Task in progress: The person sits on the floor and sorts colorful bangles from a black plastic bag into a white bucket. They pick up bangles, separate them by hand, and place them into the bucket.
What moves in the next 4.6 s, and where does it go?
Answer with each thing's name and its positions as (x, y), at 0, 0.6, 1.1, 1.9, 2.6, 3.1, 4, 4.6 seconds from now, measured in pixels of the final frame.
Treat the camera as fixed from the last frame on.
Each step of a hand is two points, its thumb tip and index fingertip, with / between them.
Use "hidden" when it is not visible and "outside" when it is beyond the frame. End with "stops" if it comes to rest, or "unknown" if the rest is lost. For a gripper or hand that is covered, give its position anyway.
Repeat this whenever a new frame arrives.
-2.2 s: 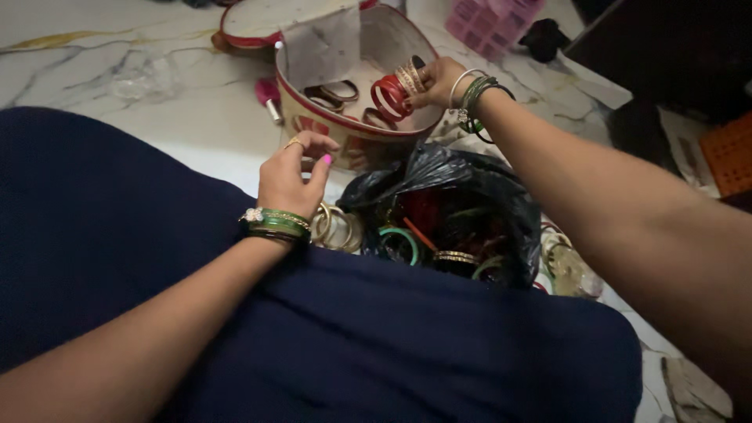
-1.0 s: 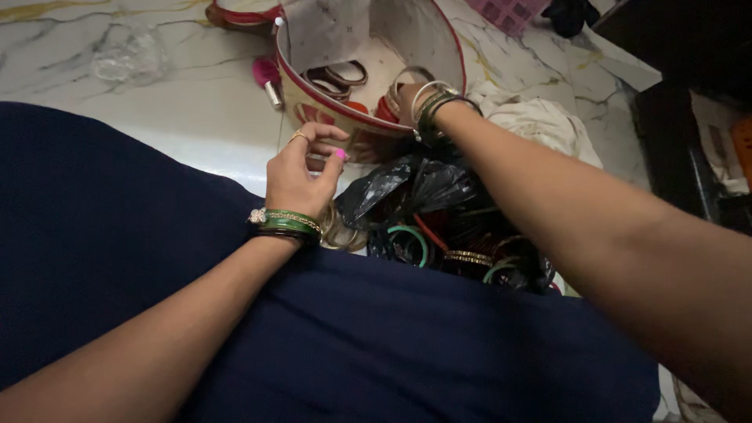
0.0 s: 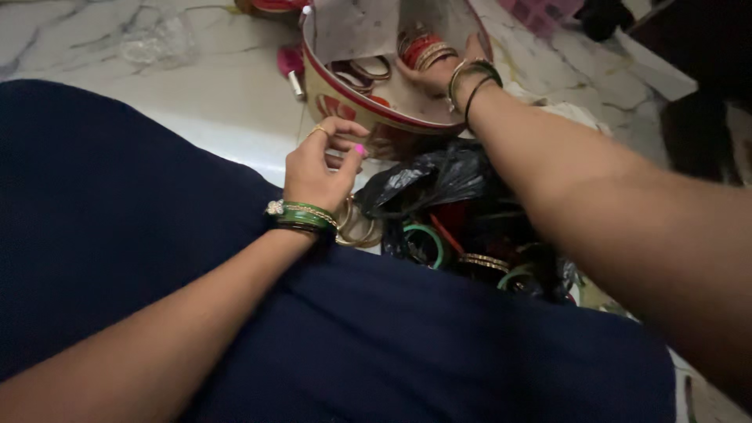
stack of red and gold bangles: (425, 52) (417, 33) (442, 41) stops
thick orange bangles: (380, 102) (380, 102) (415, 89) (465, 69) (457, 76) stops
black plastic bag: (464, 221) (464, 221) (464, 221) (464, 221) (464, 221) (479, 193) (478, 195) (524, 190)
left hand: (359, 148)/(360, 132) (356, 151)/(358, 134) (339, 129)/(338, 113) (311, 140)/(302, 140) (380, 236)/(362, 211) (379, 145)/(367, 99) (384, 209)/(398, 194) (369, 205)/(374, 200)
right hand: (478, 38)/(434, 50) (446, 53)/(425, 54) (415, 113)/(383, 97) (479, 37)/(462, 49) (513, 49)/(482, 60) (545, 215)/(540, 205) (492, 213)/(481, 211) (449, 246)/(454, 236)

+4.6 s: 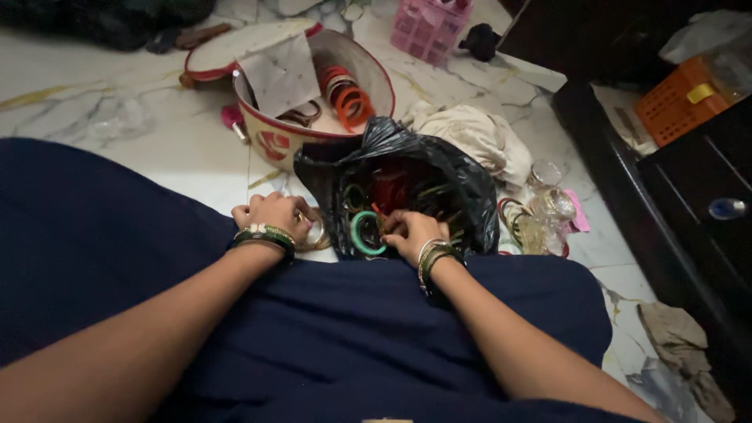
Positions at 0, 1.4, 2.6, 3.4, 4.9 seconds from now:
left hand: (307, 226)/(311, 222) (362, 211)/(341, 190) (342, 236)/(338, 217) (299, 260)/(300, 253) (338, 250)/(331, 249)
right hand: (385, 239)/(387, 230) (413, 207)/(405, 187) (404, 197)/(399, 181) (407, 204)/(407, 188) (438, 197)/(431, 171)

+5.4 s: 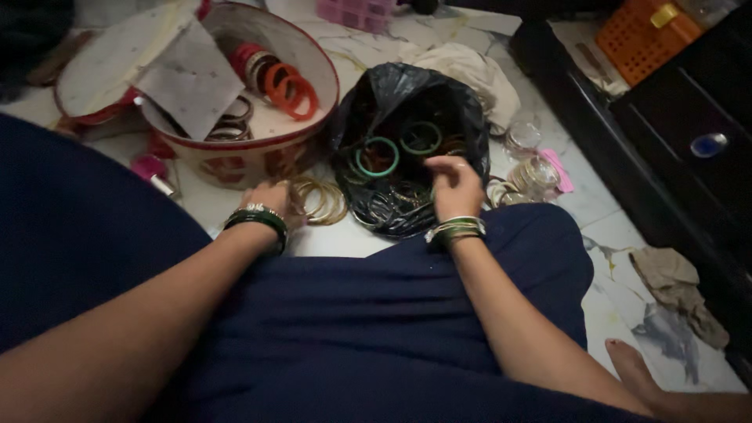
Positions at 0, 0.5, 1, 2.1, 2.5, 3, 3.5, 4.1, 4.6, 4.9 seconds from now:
pair of thin green bangles: hidden (386, 221) (335, 236) (348, 203) (341, 192) (339, 188) (335, 182) (337, 181) (341, 178) (357, 192)
dark stone-studded bangle: hidden hidden (404, 200) (399, 199) (380, 215) (385, 217) (385, 217) (385, 217) (385, 217) hidden
mint green bangle: hidden (448, 194) (448, 194) (448, 194) (448, 194) (446, 209) (444, 206) (449, 205) (430, 211) (393, 209)
purple and gold beaded bangle: hidden hidden hidden hidden hidden (452, 197) (452, 197) (452, 197) (435, 207) (399, 192)
left hand: (306, 223)/(297, 204) (324, 220)/(314, 199) (348, 205)/(351, 224) (355, 219)/(366, 201) (350, 199)/(354, 196) (347, 192)/(352, 198) (342, 190)/(346, 196) (347, 188)/(350, 195) (351, 179)/(356, 181) (364, 202)/(372, 195)
right hand: (440, 171)/(432, 164) (373, 235)/(378, 222) (350, 244)/(353, 228) (395, 219)/(404, 210) (385, 231)/(390, 220) (445, 218)/(457, 205) (445, 210)/(466, 188) (453, 208)/(467, 191) (443, 214)/(447, 203) (409, 204)/(406, 196)

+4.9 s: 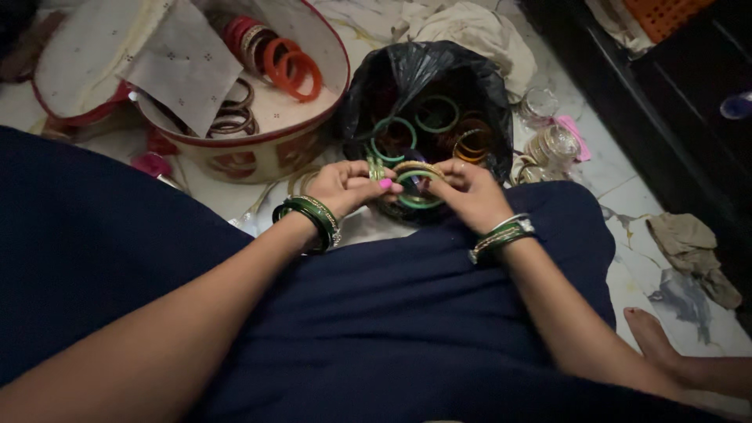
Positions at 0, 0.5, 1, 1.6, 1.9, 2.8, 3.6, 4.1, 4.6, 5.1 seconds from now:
set of gold bangles: (305, 186) (305, 186) (305, 186) (351, 191) (353, 183) (258, 25) (243, 93) (248, 109) (266, 71) (329, 65)
pair of thin green bangles: (376, 172) (368, 167) (386, 228) (373, 220) stops
mint green bangle: (418, 190) (385, 195) (407, 177) (394, 184) stops
purple and gold beaded bangle: (419, 170) (399, 180) (423, 162) (410, 173) (401, 174) (395, 184) (388, 181) (386, 182) stops
left hand: (385, 182)/(392, 174) (381, 184)/(383, 169) (376, 247)/(386, 240) (330, 205)/(335, 187) (351, 185)/(347, 188) (276, 65)/(244, 32) (243, 115)/(232, 89) (249, 137)/(241, 124) (285, 108)/(247, 88) (313, 76)/(309, 81)
right hand: (430, 182)/(427, 174) (404, 195)/(398, 171) (421, 177)/(424, 162) (414, 188)/(414, 172) (406, 193)/(406, 178) (387, 196)/(391, 184) (385, 194)/(386, 182) (385, 195)/(385, 183) (385, 195)/(385, 182) (379, 192)/(382, 180)

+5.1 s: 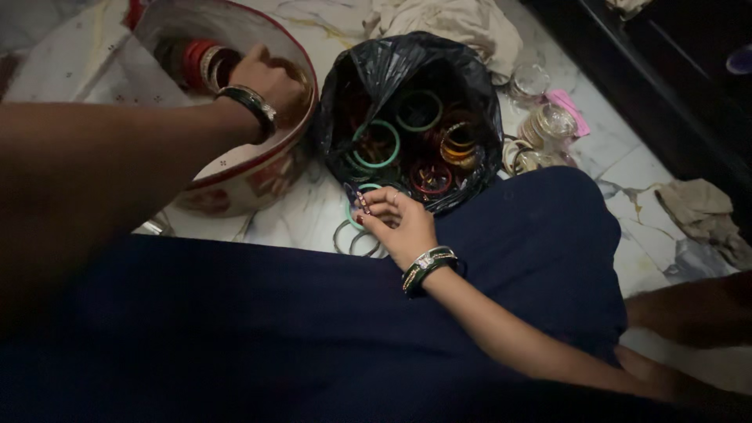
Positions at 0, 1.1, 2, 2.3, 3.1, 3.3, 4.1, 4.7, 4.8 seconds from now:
black plastic bag: (410, 121) (410, 121) (410, 121) (410, 121) (410, 121) (410, 121) (407, 137) (409, 121) (407, 123)
set of gold bangles: (294, 85) (295, 109) (286, 101) stops
purple and gold beaded bangle: (361, 201) (363, 204) (362, 202) (363, 205) (343, 211) (308, 212) hidden hidden hidden
left hand: (280, 96)/(277, 102) (271, 142)/(299, 131) (271, 75)/(270, 73) (257, 62)/(257, 60) (342, 186)/(343, 192) (306, 197)/(313, 205) (384, 129)/(395, 133) (359, 61)/(348, 33) (359, 56)/(350, 33)
right hand: (359, 216)/(361, 202) (361, 220)/(363, 204) (360, 219)/(363, 204) (361, 220)/(363, 204) (363, 228)/(357, 210) (419, 179)/(414, 164) (470, 93)/(461, 73) (421, 133)/(424, 116) (407, 139)/(422, 118)

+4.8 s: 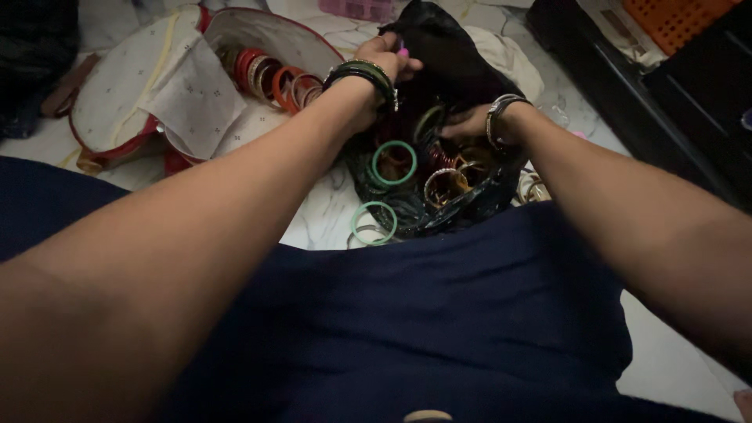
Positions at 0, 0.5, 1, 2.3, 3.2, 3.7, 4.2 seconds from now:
bunch of blue and red bangles: hidden (429, 123) (438, 101) (353, 200) (342, 201) (336, 200) (335, 205)
left hand: (402, 55)/(394, 35) (398, 69)/(396, 50) (375, 64)/(373, 47) (307, 144)/(346, 166) (310, 176)/(300, 170) (314, 179)/(297, 174) (305, 184)/(293, 179)
right hand: (439, 137)/(452, 121) (454, 88)/(461, 118) (532, 23)/(470, 99) (371, 252)/(376, 223) (390, 237)/(382, 229) (379, 255)/(371, 235) (376, 244)/(369, 235)

